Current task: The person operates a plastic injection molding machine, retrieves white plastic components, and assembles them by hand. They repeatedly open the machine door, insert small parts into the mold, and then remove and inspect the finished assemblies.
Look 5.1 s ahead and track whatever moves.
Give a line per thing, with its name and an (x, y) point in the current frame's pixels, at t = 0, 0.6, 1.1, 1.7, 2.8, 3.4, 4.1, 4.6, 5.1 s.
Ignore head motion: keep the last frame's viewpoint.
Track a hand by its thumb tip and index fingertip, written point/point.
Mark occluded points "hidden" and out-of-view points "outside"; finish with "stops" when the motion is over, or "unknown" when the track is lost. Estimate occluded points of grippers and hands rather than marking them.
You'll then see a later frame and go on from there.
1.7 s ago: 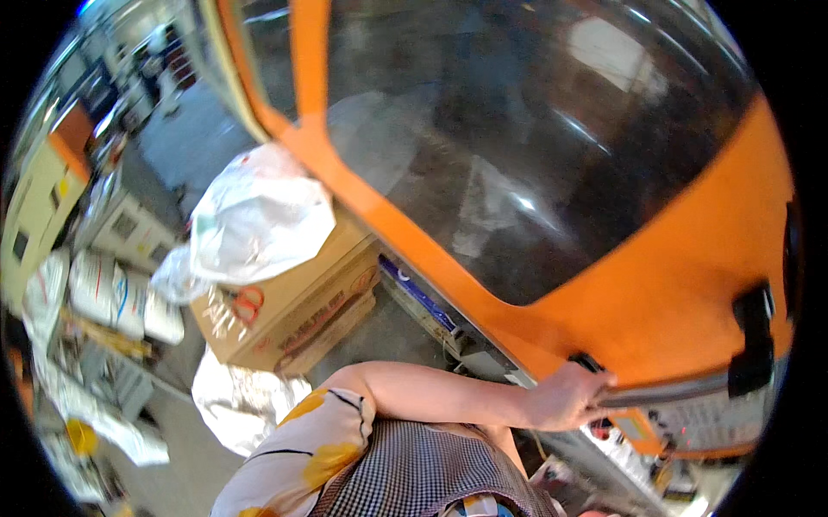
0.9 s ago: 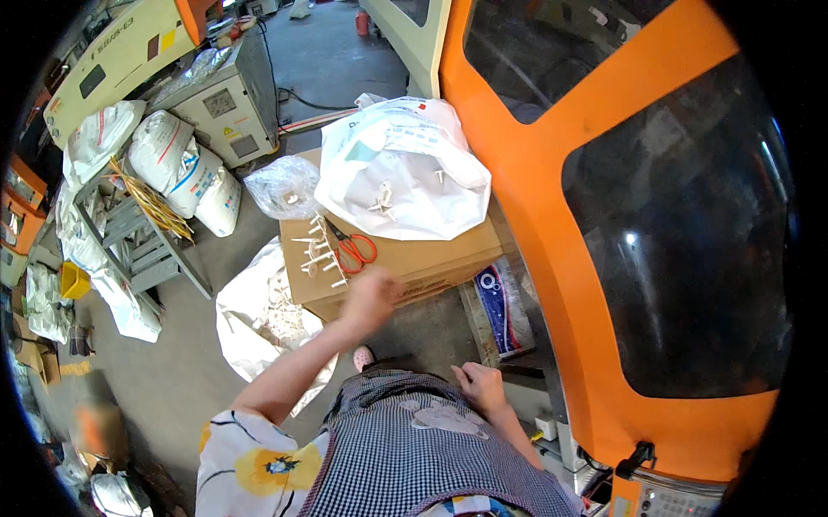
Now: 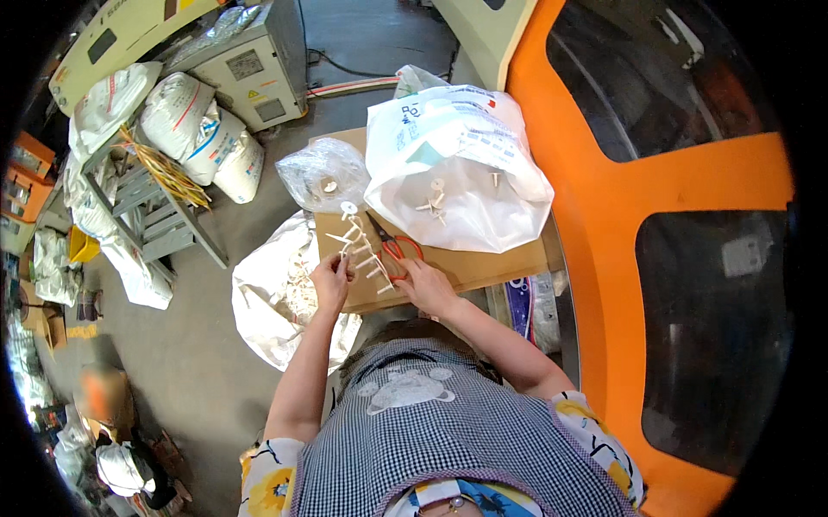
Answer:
white plastic runner with discs: (349, 235) (305, 258) (302, 295) (296, 331) (289, 341) (270, 353) (295, 318) (362, 295) (351, 284)
white plastic disc with stem: hidden hidden hidden hidden (281, 258) (265, 274) (296, 238) (400, 243) (432, 212)
left hand: (346, 257)/(346, 260) (310, 274)/(315, 275) (306, 319)/(309, 314) (302, 338)/(306, 333) (290, 355)/(307, 353) (272, 358)/(288, 356) (291, 327)/(304, 329) (359, 327)/(353, 307) (338, 295)/(348, 303)
right hand: (399, 281)/(405, 265) (366, 247)/(367, 246) (331, 263)/(311, 238) (304, 303)/(278, 303) (295, 262)/(289, 248) (257, 258)/(252, 255) (295, 236)/(285, 234) (384, 221)/(405, 228) (421, 222)/(425, 207)

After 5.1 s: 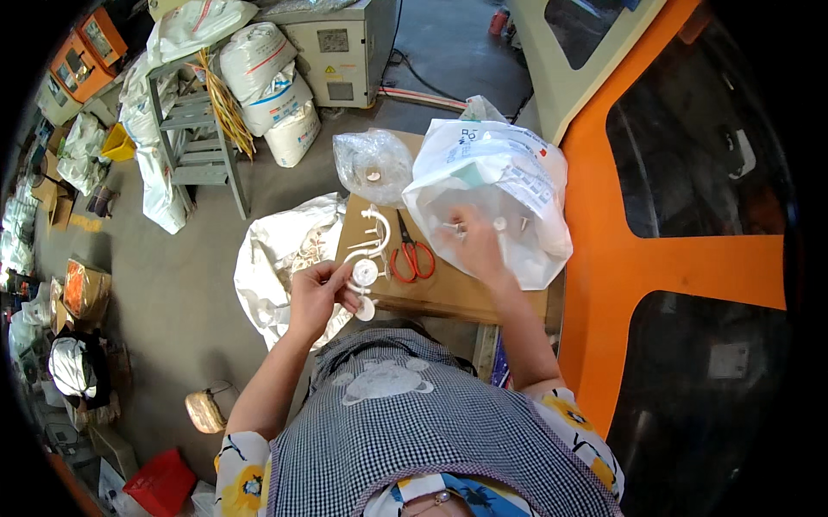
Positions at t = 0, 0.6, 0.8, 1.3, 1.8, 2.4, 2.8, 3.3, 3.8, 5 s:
white plastic runner with discs: (366, 258) (349, 239) (327, 236) (288, 247) (285, 235) (333, 284) hidden hidden hidden hidden
white plastic runner with discs: (379, 242) (379, 242) (379, 242) (379, 242) (379, 242) (379, 242) (379, 242) hidden hidden outside
small bunch of white stemmed discs: hidden hidden hidden hidden (360, 230) (362, 294) (432, 297) (459, 423) outside hidden
left hand: (350, 266)/(355, 278) (331, 250)/(338, 265) (311, 250)/(319, 263) (273, 258)/(285, 270) (287, 257)/(293, 266) (302, 286)/(304, 282) (304, 255)/(286, 240) (409, 257)/(409, 251) (480, 422)/(482, 419) (428, 492)/(431, 491)
right hand: (445, 233)/(454, 221) (368, 260)/(366, 254) (339, 243)/(335, 239) (306, 259)/(306, 252) (349, 218)/(359, 218) (354, 275)/(348, 289) (439, 283)/(426, 282) (481, 420)/(473, 414) outside outside

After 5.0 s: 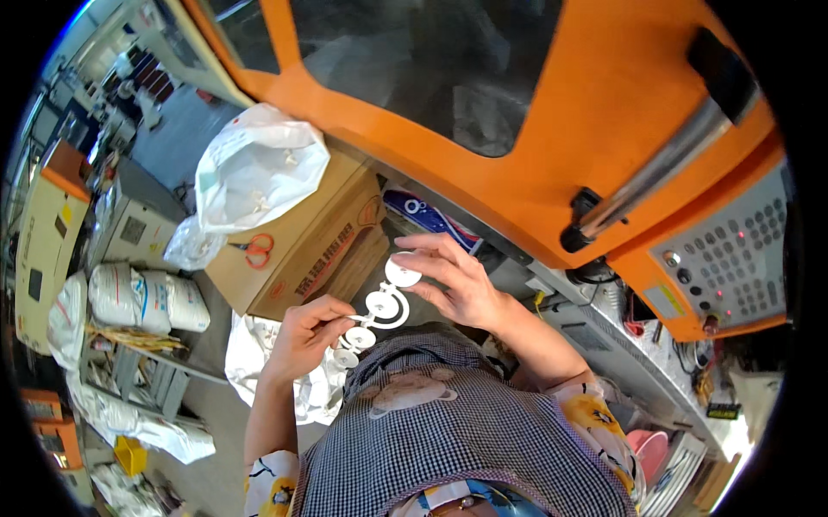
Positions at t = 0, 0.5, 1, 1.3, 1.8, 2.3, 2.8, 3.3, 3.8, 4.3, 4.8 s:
orange sliding machine door: (446, 65) (446, 65) (446, 65) (446, 65) (446, 65) (446, 65) (446, 65) (446, 65) outside outside outside
white plastic runner with discs: (375, 310) (301, 295) (212, 258) (216, 271) (205, 271) (219, 288) (219, 281) hidden hidden hidden hidden
white plastic disc with stem: (402, 270) (313, 240) (294, 194) hidden hidden hidden hidden hidden hidden hidden hidden
white plastic disc with stem: (382, 304) (313, 278) (222, 255) (218, 247) (210, 242) (250, 254) (259, 201) hidden hidden hidden hidden
left hand: (350, 323)/(352, 319) (280, 300)/(282, 302) (206, 279)/(203, 271) (202, 269)/(208, 269) (193, 270)/(199, 272) (207, 312)/(204, 299) (210, 298)/(210, 298) (235, 260)/(230, 256) (234, 231)/(230, 229) (458, 152)/(468, 115) (352, 81)/(348, 82)
right hand: (412, 286)/(399, 256) (321, 251)/(309, 246) (289, 196)/(289, 207) (225, 203)/(217, 189) (200, 241)/(200, 247) (237, 258)/(250, 257) (274, 178)/(271, 187) (538, 192)/(594, 214) (644, 206)/(646, 219) (530, 188)/(541, 163) (490, 5)/(488, 5)

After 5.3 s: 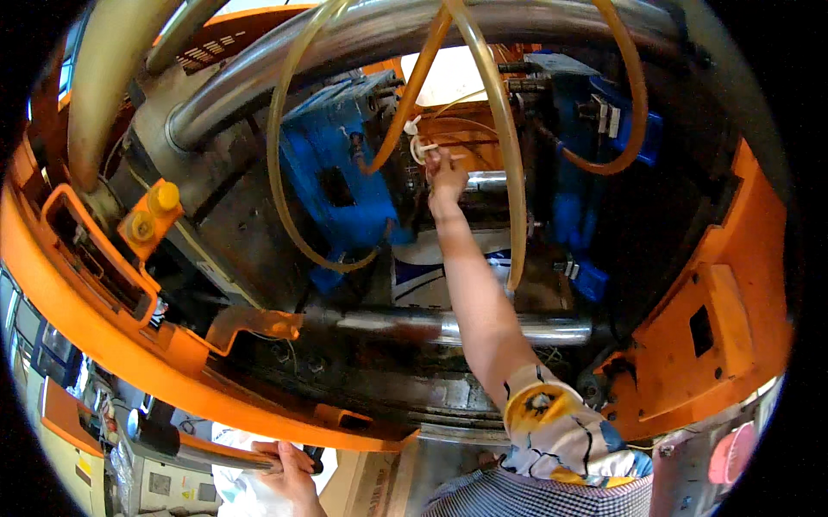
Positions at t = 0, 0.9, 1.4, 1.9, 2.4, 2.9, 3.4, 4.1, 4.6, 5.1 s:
orange sliding machine door: (168, 388) (160, 352) stops
white plastic runner with discs: (422, 149) (313, 513) outside outside outside outside outside outside outside outside
left hand: (280, 439)/(278, 448) outside outside outside outside outside outside outside outside outside
right hand: (444, 152)/(432, 155) (329, 484)/(323, 478) outside outside outside outside outside outside outside outside

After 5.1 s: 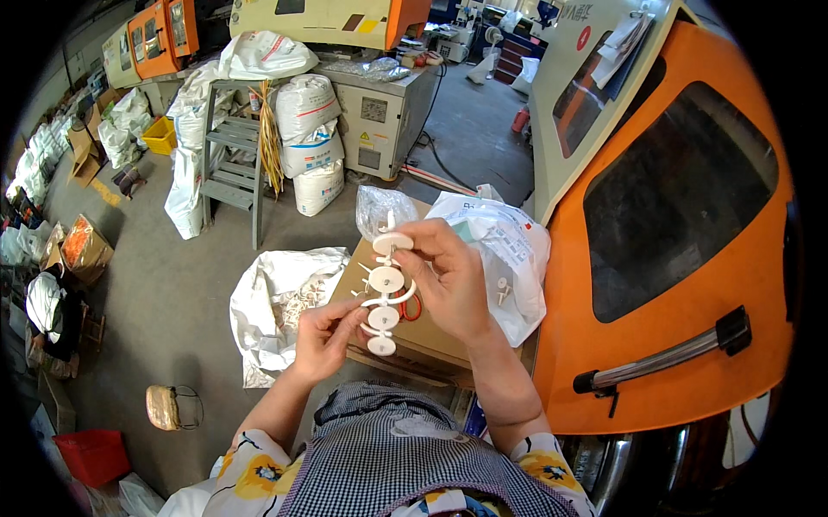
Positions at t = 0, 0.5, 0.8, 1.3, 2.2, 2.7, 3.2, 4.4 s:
white plastic runner with discs: (386, 296) (365, 279) (356, 283) (349, 279) (384, 293) (397, 318) (411, 325) (426, 346)
left hand: (361, 313)/(369, 306) (335, 294)/(337, 280) (327, 291)/(328, 275) (317, 288)/(322, 268) (341, 308)/(355, 288) (355, 313)/(377, 303) (378, 319)/(395, 313) (391, 336)/(406, 329)
right hand: (399, 255)/(398, 245) (404, 307)/(411, 296) (396, 321)/(403, 301) (405, 342)/(410, 324) (415, 303)/(413, 288) (410, 298)/(405, 267) (404, 315)/(401, 289) (410, 280)/(400, 261)

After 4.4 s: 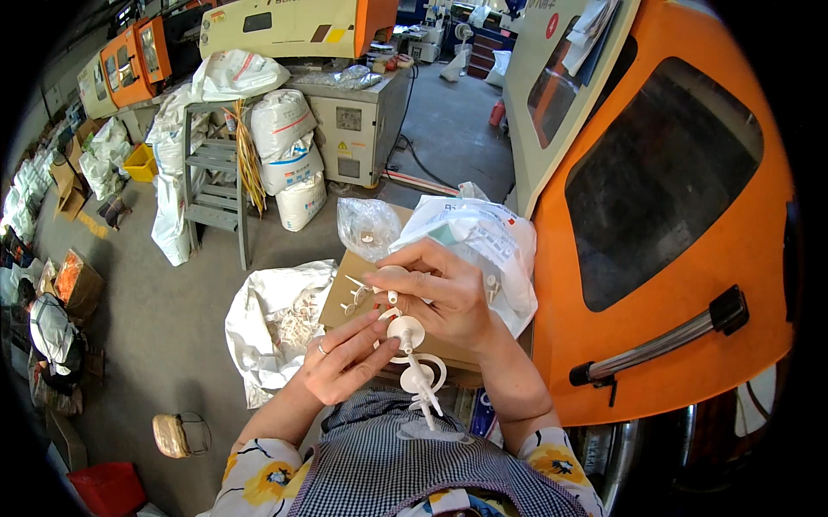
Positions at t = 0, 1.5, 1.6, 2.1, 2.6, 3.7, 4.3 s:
white plastic runner with discs: (413, 355) (401, 291) (402, 285) (403, 283) (406, 278) (414, 304) (409, 316)
left hand: (378, 348)/(391, 341) (357, 291)/(366, 276) (362, 289)/(371, 271) (400, 316)/(409, 300) (388, 297)/(394, 284) (400, 307)/(404, 285) (398, 313)/(401, 301)
right hand: (389, 293)/(377, 276) (432, 269)/(417, 277) (432, 264)/(419, 279) (421, 270)/(419, 270) (440, 272)/(437, 256) (419, 309)/(419, 284) (420, 318)/(425, 274)

